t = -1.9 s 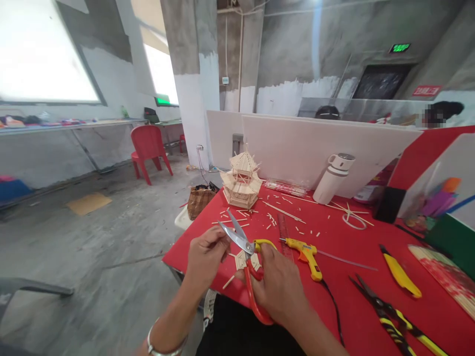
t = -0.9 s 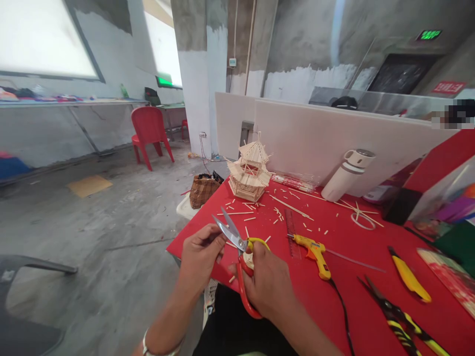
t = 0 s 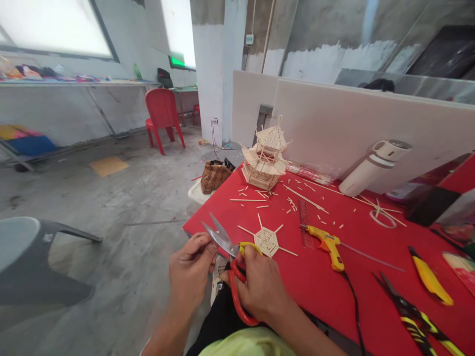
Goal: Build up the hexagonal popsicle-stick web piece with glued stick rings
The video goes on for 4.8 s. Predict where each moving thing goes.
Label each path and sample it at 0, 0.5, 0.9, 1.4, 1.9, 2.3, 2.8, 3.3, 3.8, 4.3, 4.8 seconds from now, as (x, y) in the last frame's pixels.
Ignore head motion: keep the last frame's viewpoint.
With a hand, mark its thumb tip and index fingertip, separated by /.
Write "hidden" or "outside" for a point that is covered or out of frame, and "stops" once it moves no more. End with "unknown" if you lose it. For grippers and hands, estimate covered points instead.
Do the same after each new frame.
scissors with red and yellow handles: (235, 255) (246, 258) (245, 261) (245, 257) (239, 262) (235, 265) (240, 263) (248, 261) (249, 261) (242, 261) (244, 256)
short wooden stick piece: (215, 243) (223, 247) (224, 250) (223, 247) (219, 250) (214, 253) (220, 251) (228, 248) (231, 246) (223, 248) (226, 245)
left hand: (217, 244)/(215, 246) (228, 249)/(227, 246) (229, 250)/(229, 257) (229, 247)/(228, 250) (223, 251)/(225, 257) (216, 255)/(216, 255) (221, 252)/(222, 252) (231, 251)/(232, 257) (234, 248)/(235, 252) (224, 249)/(225, 252) (227, 248)/(228, 252)
right hand: (229, 270)/(241, 266) (239, 275)/(251, 266) (237, 277)/(252, 269) (239, 274)/(251, 267) (228, 281)/(244, 271) (222, 282)/(241, 276) (230, 278)/(245, 273) (240, 277)/(254, 271) (238, 278)/(250, 268) (233, 274)/(248, 271) (237, 271)/(249, 264)

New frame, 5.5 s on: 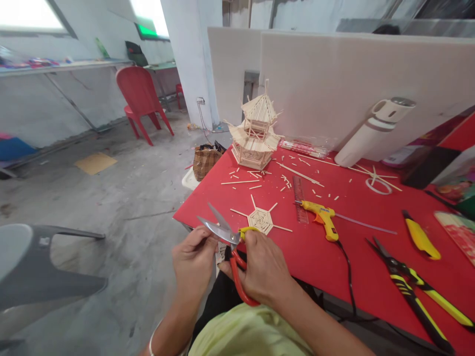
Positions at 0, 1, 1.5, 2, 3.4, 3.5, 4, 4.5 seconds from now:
scissors with red and yellow handles: (236, 241) (233, 242) (234, 243) (264, 230) (325, 237) stops
short wooden stick piece: (213, 233) (211, 234) (211, 234) (226, 213) (256, 206) stops
left hand: (218, 235)/(219, 239) (216, 234)/(215, 235) (216, 235)/(215, 238) (229, 212)/(224, 210) (261, 207)/(254, 208) stops
right hand: (229, 259)/(242, 247) (227, 260)/(239, 249) (226, 257)/(242, 251) (258, 240)/(269, 246) (283, 231)/(281, 227) (283, 232)/(280, 227) (284, 229)/(278, 220) (284, 229)/(279, 220)

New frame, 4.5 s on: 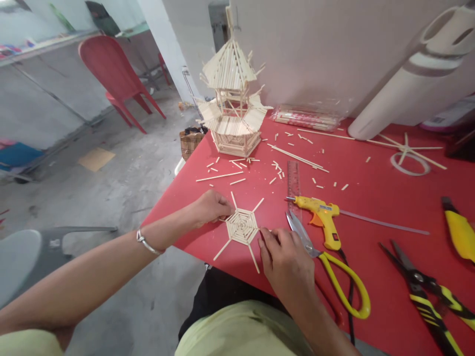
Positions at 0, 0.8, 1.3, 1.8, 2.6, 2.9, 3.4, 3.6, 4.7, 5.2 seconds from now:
scissors with red and yellow handles: (318, 255) (318, 255) (310, 254) (355, 290) (236, 224) (244, 253) (214, 271) (214, 270) (195, 286) (190, 290)
short wooden stick piece: (230, 216) (226, 208) (211, 213) (204, 243) (217, 256) (201, 236) (184, 251) (183, 252) (162, 271) (156, 287)
left hand: (236, 213)/(231, 218) (231, 208)/(227, 211) (213, 214)/(212, 202) (204, 255)/(209, 236) (219, 269)/(223, 246) (201, 249)/(204, 233) (186, 260)/(192, 239) (185, 262)/(190, 240) (165, 278)/(164, 264) (161, 295)/(162, 286)
right hand: (266, 241)/(261, 228) (267, 245)/(266, 228) (323, 283)/(322, 255) (339, 314)/(349, 269) (210, 248)/(233, 207) (228, 274)/(233, 237) (202, 292)/(214, 250) (198, 292)/(215, 249) (179, 307)/(196, 265) (171, 318)/(191, 268)

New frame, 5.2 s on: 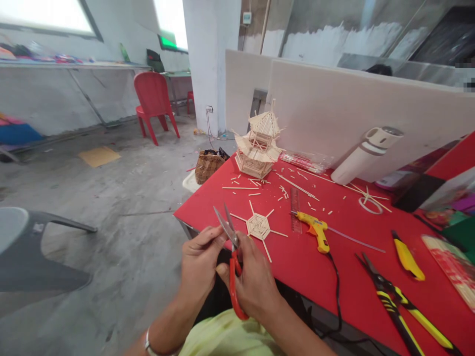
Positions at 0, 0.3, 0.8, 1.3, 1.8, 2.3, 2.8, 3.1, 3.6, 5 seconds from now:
scissors with red and yellow handles: (235, 247) (235, 247) (251, 245) (247, 244) (249, 244) (251, 245) (310, 262) (327, 262) hidden (330, 202)
short wooden stick piece: (224, 231) (223, 231) (229, 225) (238, 227) (242, 225) (245, 224) (249, 212) (250, 206) (257, 208) (252, 211)
left hand: (229, 235)/(226, 233) (227, 236)/(222, 231) (233, 230)/(227, 225) (244, 229)/(237, 224) (247, 230)/(238, 226) (249, 230)/(241, 224) (254, 213)/(249, 215) (257, 207)/(249, 209) (262, 207)/(256, 209) (252, 213)/(251, 217)
right hand: (223, 262)/(234, 235) (225, 260)/(233, 234) (242, 256)/(249, 231) (242, 256)/(250, 230) (245, 255)/(252, 228) (247, 252)/(254, 229) (305, 267)/(317, 250) (323, 265)/(335, 249) unknown

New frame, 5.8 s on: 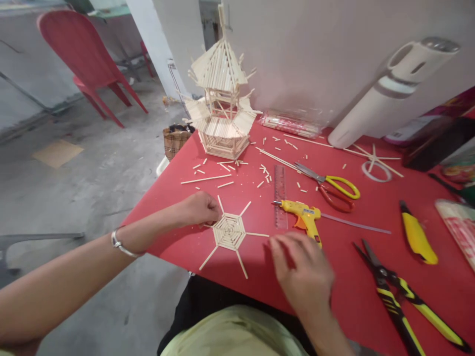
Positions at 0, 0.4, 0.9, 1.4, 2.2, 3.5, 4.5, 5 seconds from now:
short wooden stick piece: (219, 218) (217, 219) (208, 216) (200, 222) (196, 230) (202, 210) (203, 212) (212, 215)
yellow hot glue gun: (306, 216) (307, 215) (286, 209) (263, 204) (266, 208) (267, 216) (269, 215) (257, 210)
left hand: (217, 220)/(214, 225) (217, 220)/(211, 223) (211, 213)/(205, 218) (199, 219)/(200, 223) (195, 228)/(196, 230) (201, 208)/(192, 218) (203, 211)/(194, 220) (216, 214)/(206, 218)
right hand: (277, 245)/(278, 239) (309, 232)/(317, 228) (274, 234)/(280, 224) (251, 219)/(267, 220) (256, 225)/(270, 225) (260, 229)/(270, 245) (262, 227)/(273, 246) (257, 221)/(268, 213)

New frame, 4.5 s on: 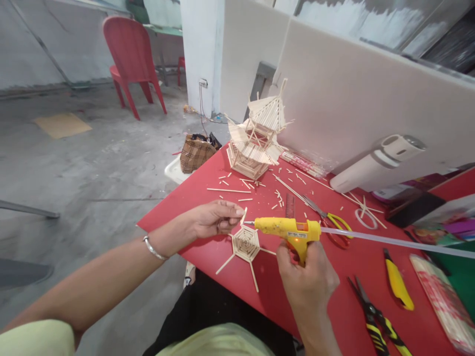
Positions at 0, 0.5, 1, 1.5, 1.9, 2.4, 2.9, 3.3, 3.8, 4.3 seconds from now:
yellow hot glue gun: (294, 231) (276, 226) (270, 224) (270, 223) (268, 223) (265, 222) (266, 222) stops
left hand: (245, 215)/(232, 221) (241, 221)/(233, 223) (241, 218)/(237, 222) (245, 219)/(243, 223) (243, 221)/(242, 226) (241, 220)/(244, 224) (240, 221)/(242, 225) stops
right hand: (289, 240)/(299, 257) (279, 236)/(288, 230) (276, 232)/(281, 227) (276, 232)/(281, 225) (275, 230)/(278, 223) (276, 231)/(276, 224) (276, 232)/(276, 224) (277, 233)/(279, 226) stops

